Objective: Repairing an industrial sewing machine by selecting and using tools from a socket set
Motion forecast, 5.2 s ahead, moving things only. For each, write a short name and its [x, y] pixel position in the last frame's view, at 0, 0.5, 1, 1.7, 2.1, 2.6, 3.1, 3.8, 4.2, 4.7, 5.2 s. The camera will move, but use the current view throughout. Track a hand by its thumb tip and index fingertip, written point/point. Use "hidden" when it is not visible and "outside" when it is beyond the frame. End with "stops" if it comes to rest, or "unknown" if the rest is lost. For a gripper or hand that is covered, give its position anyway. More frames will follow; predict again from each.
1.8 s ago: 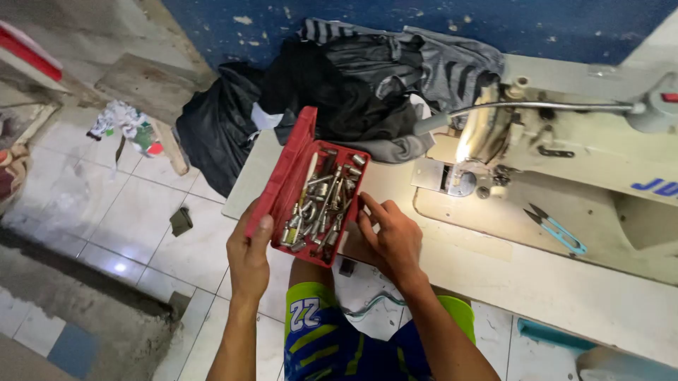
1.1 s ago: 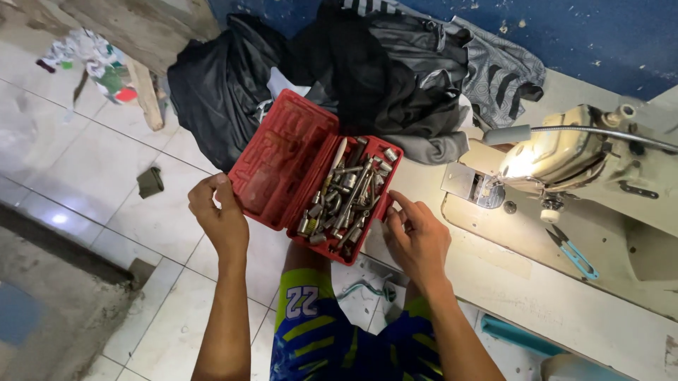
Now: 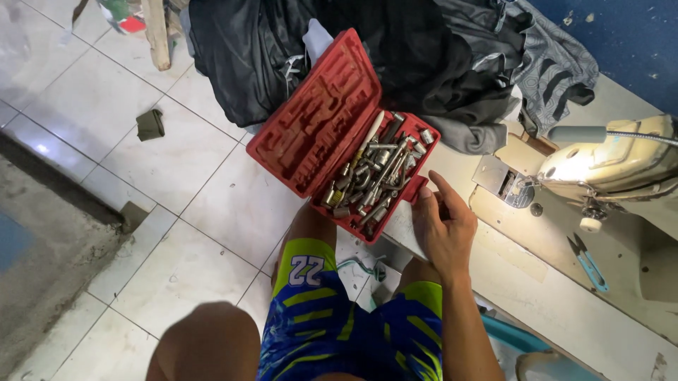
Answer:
long steel extension bar: [383, 176] [383, 176] [383, 176] [380, 168] [376, 171] [355, 168] [341, 146] [352, 155] [356, 159] stops
small steel socket: hidden hidden hidden hidden hidden hidden hidden hidden hidden [419, 137] [399, 129]
right hand: [424, 192]/[430, 175] [423, 192]/[427, 178] [423, 192]/[425, 179] [425, 190]/[428, 176] [428, 190]/[431, 177] [432, 189]/[432, 178] [428, 191]/[431, 178] [417, 188]/[417, 179] [419, 188]/[417, 180] [410, 136]/[405, 136] [401, 135]/[399, 135]

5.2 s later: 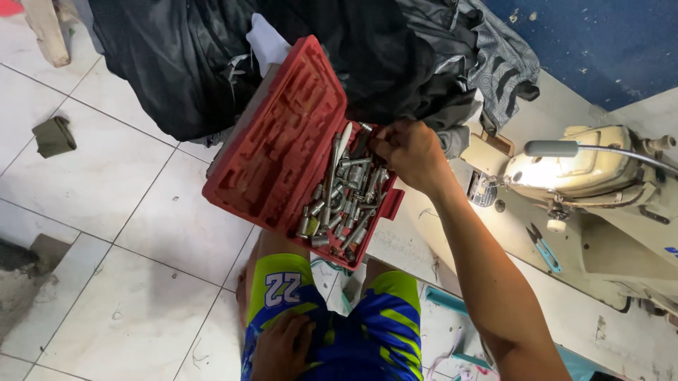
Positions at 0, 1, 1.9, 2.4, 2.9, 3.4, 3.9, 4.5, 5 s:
short steel extension bar: hidden hidden hidden hidden hidden [395, 199] [395, 231] [420, 325] [420, 273]
small steel socket: [377, 140] [406, 160] hidden hidden hidden hidden hidden hidden [461, 267]
left hand: [311, 326]/[309, 321] [315, 336]/[316, 332] outside/[347, 380] [388, 242]/[375, 241] [379, 226]/[362, 226] [385, 235]/[362, 232] [393, 241]/[365, 241] [396, 343]/[407, 324] [405, 289]/[407, 276]
right hand: [379, 147]/[377, 147] [410, 167]/[404, 165] [421, 293]/[421, 288] [463, 348]/[459, 344] unknown

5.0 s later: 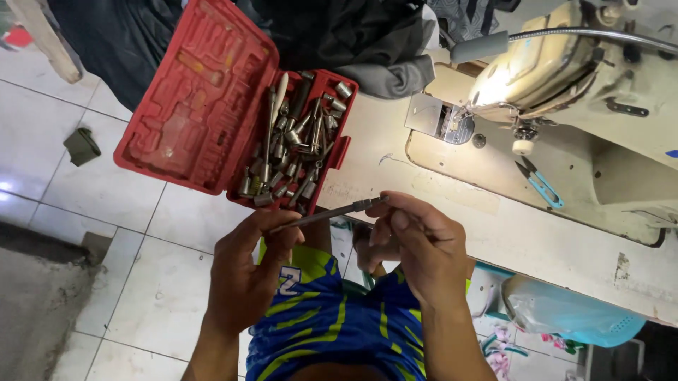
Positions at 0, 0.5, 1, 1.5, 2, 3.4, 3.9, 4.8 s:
short steel extension bar: [318, 216] [422, 157] [466, 111] [468, 110] [470, 110] [471, 113] [478, 112] [476, 103]
small steel socket: [366, 204] [455, 155] [479, 123] hidden hidden [483, 122] stops
left hand: [292, 232]/[299, 219] [422, 161]/[424, 150] [473, 111]/[469, 115] [477, 111]/[474, 114] [478, 110]/[477, 112] [481, 113]/[469, 121] [484, 112]/[473, 123] [480, 104]/[473, 113]
right hand: [398, 220]/[386, 198] [450, 197]/[454, 165] [500, 210]/[498, 202] [512, 209]/[506, 201] [512, 211]/[505, 202] [501, 209]/[495, 203] stops

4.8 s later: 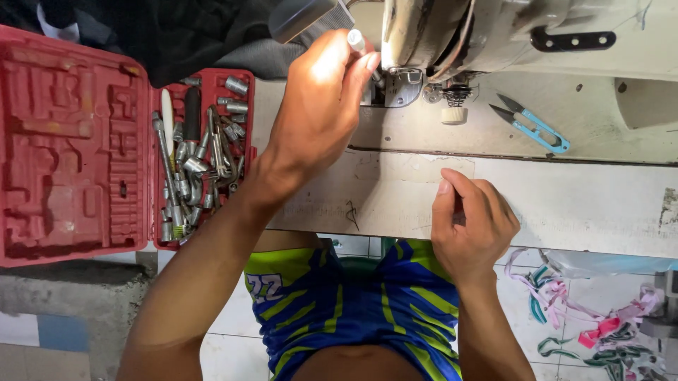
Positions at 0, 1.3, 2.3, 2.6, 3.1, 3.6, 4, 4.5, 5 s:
short steel extension bar: [364, 55] [380, 76] [321, 212] [259, 290] [107, 339] [277, 269] stops
small steel socket: [378, 78] hidden [359, 214] [300, 293] [290, 239] [154, 175] hidden hidden hidden
left hand: [369, 56]/[367, 69] [392, 83]/[377, 97] [337, 214]/[349, 210] [255, 301]/[278, 287] [104, 328]/[142, 334] [280, 272]/[277, 279] stops
right hand: [453, 180]/[446, 173] [454, 182]/[446, 174] [428, 210]/[419, 184] [305, 293]/[326, 302] [290, 249]/[285, 237] [158, 188]/[158, 171] [172, 194]/[146, 211] [172, 217]/[156, 227] [155, 283]/[148, 256]

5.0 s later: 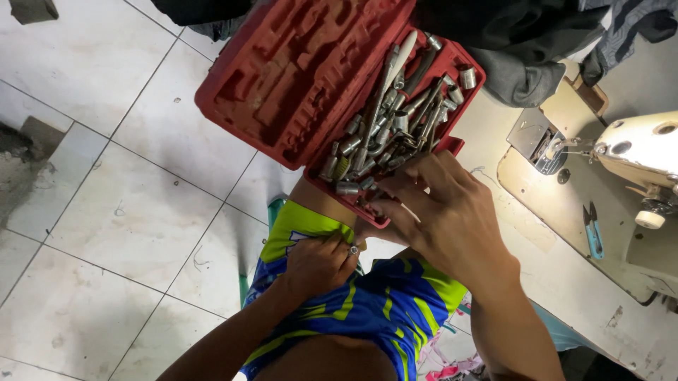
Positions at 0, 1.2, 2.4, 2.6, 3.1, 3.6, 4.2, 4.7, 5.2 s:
right hand: [357, 229]/[376, 200] [476, 101]/[471, 82] [458, 49]/[445, 34] [458, 46]/[446, 34] [428, 76]/[418, 64] [405, 93]/[406, 84] [411, 122]/[407, 107] [388, 143]/[393, 119] [393, 152]/[407, 105]

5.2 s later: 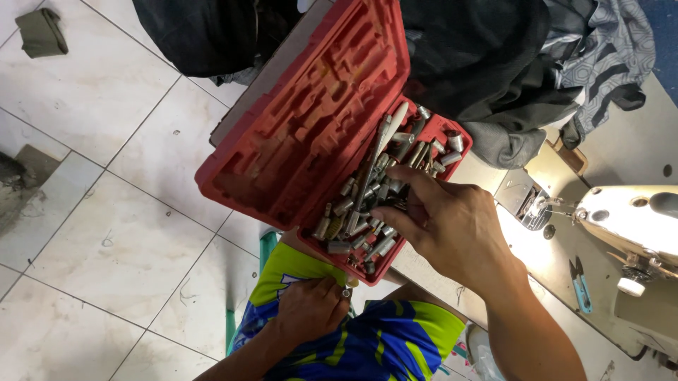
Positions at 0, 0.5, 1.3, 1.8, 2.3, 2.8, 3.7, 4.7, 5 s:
right hand: [379, 216]/[393, 171] [426, 160]/[416, 153] [361, 239]/[340, 217] [339, 225]/[335, 207] [305, 240]/[330, 207] [345, 234]/[363, 196] [363, 209]/[372, 168] [350, 224]/[348, 206] [302, 280]/[319, 255]

